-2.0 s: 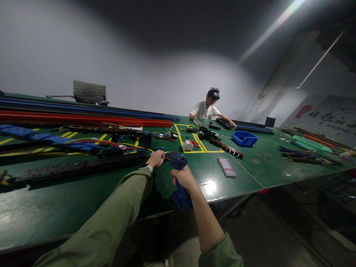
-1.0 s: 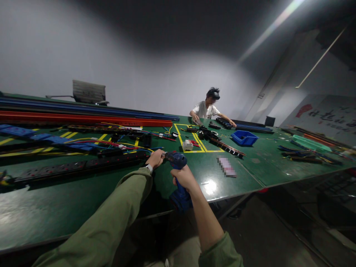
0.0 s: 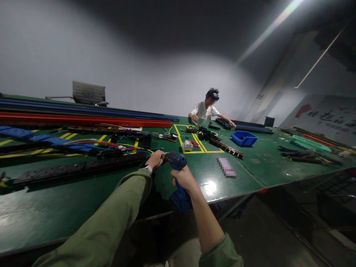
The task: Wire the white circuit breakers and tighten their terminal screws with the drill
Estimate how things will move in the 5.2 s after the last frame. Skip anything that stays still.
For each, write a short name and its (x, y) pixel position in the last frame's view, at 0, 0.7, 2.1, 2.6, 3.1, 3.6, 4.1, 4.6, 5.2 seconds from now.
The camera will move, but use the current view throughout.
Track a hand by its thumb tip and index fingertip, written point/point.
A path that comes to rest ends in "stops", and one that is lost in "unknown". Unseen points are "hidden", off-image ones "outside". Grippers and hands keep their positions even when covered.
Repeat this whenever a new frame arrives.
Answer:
blue cordless drill: (179, 181) (198, 157) stops
short red wire: hidden hidden hidden (211, 149) (213, 147) (173, 153) (174, 155) stops
right hand: (173, 173)/(171, 168) (193, 152)/(193, 151) unknown

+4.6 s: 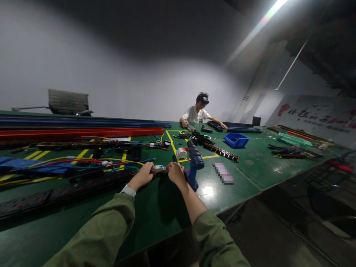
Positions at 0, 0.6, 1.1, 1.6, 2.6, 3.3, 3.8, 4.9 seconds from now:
blue cordless drill: (193, 166) (193, 166) (193, 166) (193, 166) (192, 167) (191, 194) stops
left hand: (154, 171)/(154, 170) (159, 171)/(165, 166) (158, 173)/(168, 168) (157, 174)/(168, 170) (160, 170)/(167, 167) stops
right hand: (171, 167)/(169, 167) (172, 168)/(169, 167) (173, 171)/(169, 163) (173, 172)/(169, 162) (188, 164)/(189, 158) (181, 184)/(182, 184) (180, 187)/(180, 186) (180, 189)/(181, 190)

